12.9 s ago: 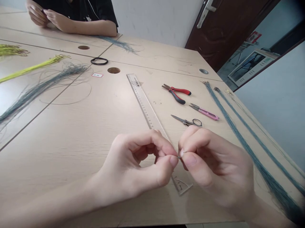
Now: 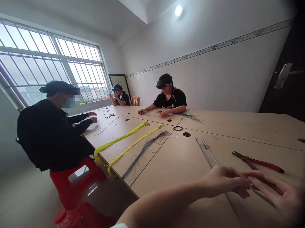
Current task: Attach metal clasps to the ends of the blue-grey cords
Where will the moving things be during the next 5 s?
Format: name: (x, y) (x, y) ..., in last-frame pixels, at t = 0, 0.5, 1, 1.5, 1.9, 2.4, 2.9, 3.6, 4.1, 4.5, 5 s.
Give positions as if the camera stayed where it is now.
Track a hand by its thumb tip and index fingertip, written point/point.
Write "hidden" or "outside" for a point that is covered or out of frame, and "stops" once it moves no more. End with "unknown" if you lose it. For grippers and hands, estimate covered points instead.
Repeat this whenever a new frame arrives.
clear plastic ruler: (213, 165) (213, 165) (213, 165) (213, 165) (213, 165) (213, 165) (233, 196) outside outside outside hidden
thin blue-grey cord with metal clasp: hidden (249, 175) (261, 182) (252, 179) (252, 179) (251, 179) (167, 129) (181, 132) (185, 132) (180, 132) (240, 179)
left hand: (249, 184)/(250, 188) (254, 176)/(250, 182) (261, 183)/(255, 189) (253, 181)/(245, 185) (254, 182)/(244, 188) (250, 181)/(246, 187) (170, 124)/(172, 126) (185, 130)/(186, 134) (188, 131)/(189, 136) (185, 131)/(188, 134) (244, 179)/(237, 187)
right hand: (248, 177)/(242, 173) (258, 171)/(247, 170) (262, 173)/(260, 182) (253, 177)/(251, 179) (257, 182)/(248, 181) (257, 182)/(251, 184) (244, 198)/(232, 194) outside unknown

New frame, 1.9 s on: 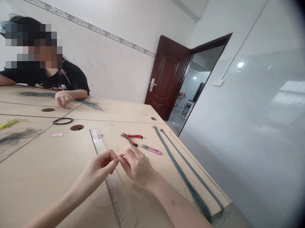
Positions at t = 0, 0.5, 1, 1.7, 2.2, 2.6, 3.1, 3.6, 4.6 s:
clear plastic ruler: (110, 177) (110, 177) (108, 179) outside (127, 204) (147, 180) (178, 143) (153, 160) (144, 165)
thin blue-grey cord with metal clasp: (118, 158) (117, 158) outside (41, 131) (50, 129) (39, 132) (107, 164) (110, 163) (110, 172)
left hand: (118, 160)/(111, 169) (117, 160)/(113, 168) (3, 120)/(19, 122) (51, 126)/(53, 132) (59, 127)/(61, 134) (52, 127)/(60, 131) (109, 163)/(104, 173) (107, 165)/(104, 177) (107, 176)/(103, 187)
right hand: (120, 159)/(117, 160) (120, 158)/(118, 162) (113, 177)/(105, 180) outside unknown

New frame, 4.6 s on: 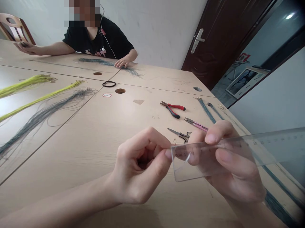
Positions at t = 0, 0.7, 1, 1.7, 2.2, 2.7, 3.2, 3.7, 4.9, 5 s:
clear plastic ruler: hidden hidden hidden hidden hidden hidden hidden (250, 152) (148, 112) (149, 110)
thin blue-grey cord with metal clasp: (173, 145) (173, 144) (173, 144) (173, 144) (173, 144) (173, 144) (173, 144) (170, 144) (137, 104) (150, 116)
left hand: (170, 149)/(166, 162) (171, 148)/(169, 163) (172, 149)/(170, 162) (170, 149)/(168, 163) (169, 149)/(169, 163) (170, 151)/(169, 164) (170, 150)/(168, 163) (163, 136)/(161, 147) (138, 104)/(135, 111) (150, 113)/(146, 121)
right hand: (217, 148)/(219, 146) (218, 150)/(221, 148) (218, 149)/(225, 148) (218, 149)/(222, 147) (217, 149)/(220, 147) (216, 148)/(219, 146) (217, 149)/(220, 148) (225, 138)/(217, 151) (157, 114)/(158, 119) (161, 114)/(156, 121)

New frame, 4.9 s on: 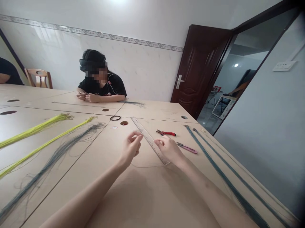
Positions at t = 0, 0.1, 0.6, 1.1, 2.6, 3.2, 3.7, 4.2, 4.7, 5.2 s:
thin blue-grey cord with metal clasp: (142, 135) (151, 142) (164, 154) (167, 154) (171, 163) stops
left hand: (143, 135)/(141, 140) (151, 141)/(149, 146) (164, 156)/(162, 162) (165, 153)/(165, 161) (169, 166)/(168, 167) (168, 165)/(167, 168) (168, 164)/(166, 169) (167, 165)/(165, 170) stops
right hand: (155, 141)/(156, 144) (158, 140)/(155, 146) (166, 150)/(164, 155) (171, 159)/(169, 157) (172, 167)/(172, 167) (172, 168)/(171, 167) stops

